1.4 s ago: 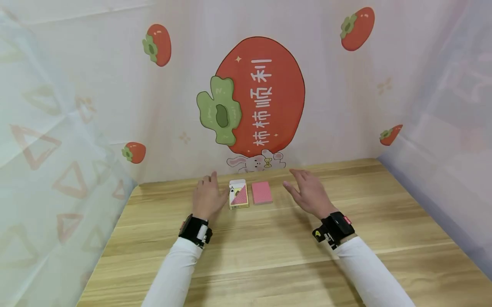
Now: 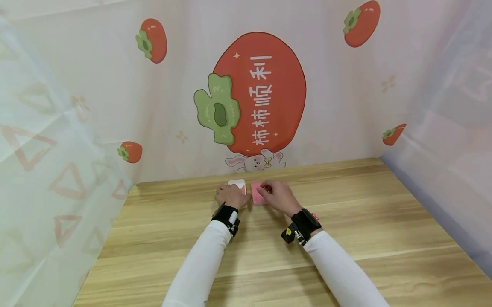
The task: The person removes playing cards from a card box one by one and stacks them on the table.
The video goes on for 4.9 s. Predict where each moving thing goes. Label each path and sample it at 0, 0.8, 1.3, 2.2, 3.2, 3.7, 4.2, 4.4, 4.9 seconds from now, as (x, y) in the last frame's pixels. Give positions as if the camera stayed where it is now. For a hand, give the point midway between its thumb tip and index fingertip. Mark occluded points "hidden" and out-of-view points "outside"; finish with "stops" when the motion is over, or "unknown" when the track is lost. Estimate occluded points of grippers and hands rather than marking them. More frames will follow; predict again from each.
white, pink and yellow card box: (238, 189) (238, 190) (242, 197) (245, 201) (245, 203) (245, 204) (243, 204) (243, 203) (239, 204)
left hand: (238, 196) (231, 198) (235, 203) (241, 204) (241, 210) (238, 206) stops
right hand: (254, 190) (253, 193) (246, 197) (247, 202) (247, 203) (250, 206) (253, 204) (254, 203) (259, 202)

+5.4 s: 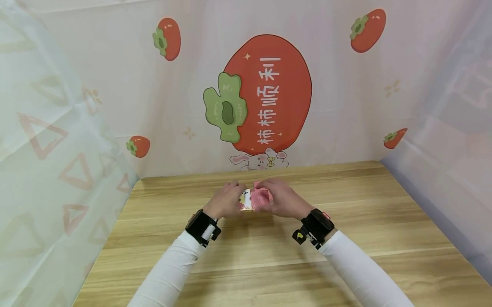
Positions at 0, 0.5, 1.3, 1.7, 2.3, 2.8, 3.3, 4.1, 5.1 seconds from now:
white, pink and yellow card box: (245, 200) (244, 200) (246, 201) (246, 202) (246, 201) (246, 201) (240, 200) (234, 194) (234, 193)
pink-backed playing card: (260, 200) (258, 201) (259, 204) (261, 205) (262, 204) (262, 203) (266, 200) (267, 185) (260, 184)
left hand: (240, 203) (240, 203) (242, 204) (242, 203) (242, 203) (241, 202) (236, 204) (228, 198) (228, 198)
right hand: (253, 200) (251, 207) (253, 210) (255, 211) (255, 210) (256, 208) (264, 206) (265, 193) (259, 191)

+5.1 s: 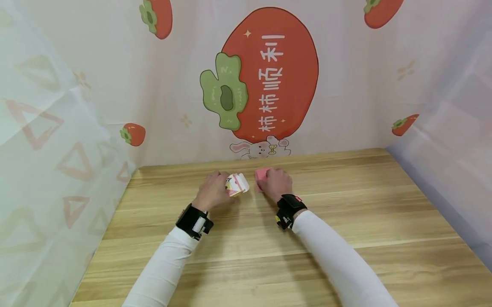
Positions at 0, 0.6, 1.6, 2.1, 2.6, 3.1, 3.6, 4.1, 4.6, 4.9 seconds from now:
right hand: (260, 182) (258, 182) (257, 182) (257, 177) (238, 183) (239, 190) (244, 195) (244, 192) (248, 191) (252, 190)

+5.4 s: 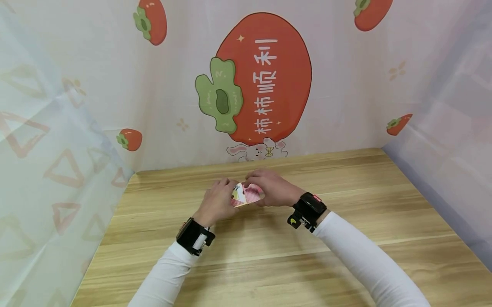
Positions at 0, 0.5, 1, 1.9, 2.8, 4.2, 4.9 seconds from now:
white, pink and yellow card box: (238, 195) (240, 195) (242, 196) (251, 212) (247, 215) stops
pink-backed playing card: (254, 194) (255, 194) (258, 192) (274, 172) (261, 177) (258, 178) (257, 178)
left hand: (234, 197) (236, 198) (239, 199) (247, 215) (242, 219) stops
right hand: (246, 198) (252, 199) (260, 199) (271, 179) (258, 180) (255, 186) (254, 187)

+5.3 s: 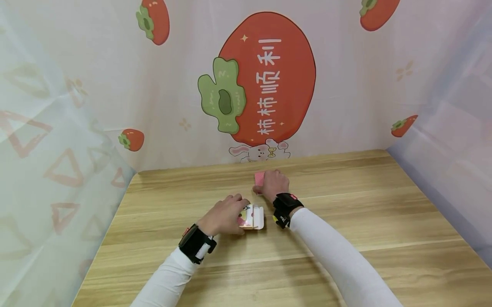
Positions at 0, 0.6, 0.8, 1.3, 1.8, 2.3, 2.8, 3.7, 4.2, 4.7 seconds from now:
white, pink and yellow card box: (248, 217) (248, 216) (247, 215) (248, 212) (249, 210) (251, 208) (256, 206) (259, 212) (257, 208) (257, 208)
left hand: (243, 220) (243, 220) (243, 219) (244, 216) (245, 214) (248, 212) (253, 209) (256, 216) (253, 211) (253, 210)
right hand: (257, 188) (262, 185) (265, 183) (261, 196) (253, 212) (255, 208) (260, 206) (264, 212) (261, 208) (263, 208)

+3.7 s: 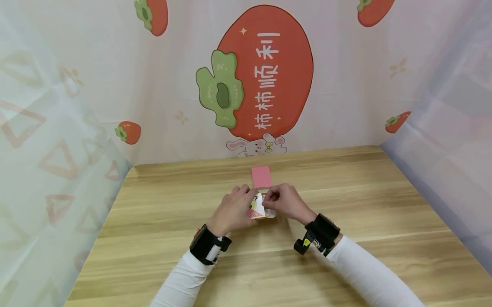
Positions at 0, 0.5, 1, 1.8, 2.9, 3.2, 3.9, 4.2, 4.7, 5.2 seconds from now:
white, pink and yellow card box: (257, 206) (254, 202) (254, 201) (254, 199) (250, 198) (251, 198) (250, 200) stops
left hand: (253, 209) (251, 205) (251, 203) (250, 201) (245, 200) (246, 199) (246, 202) stops

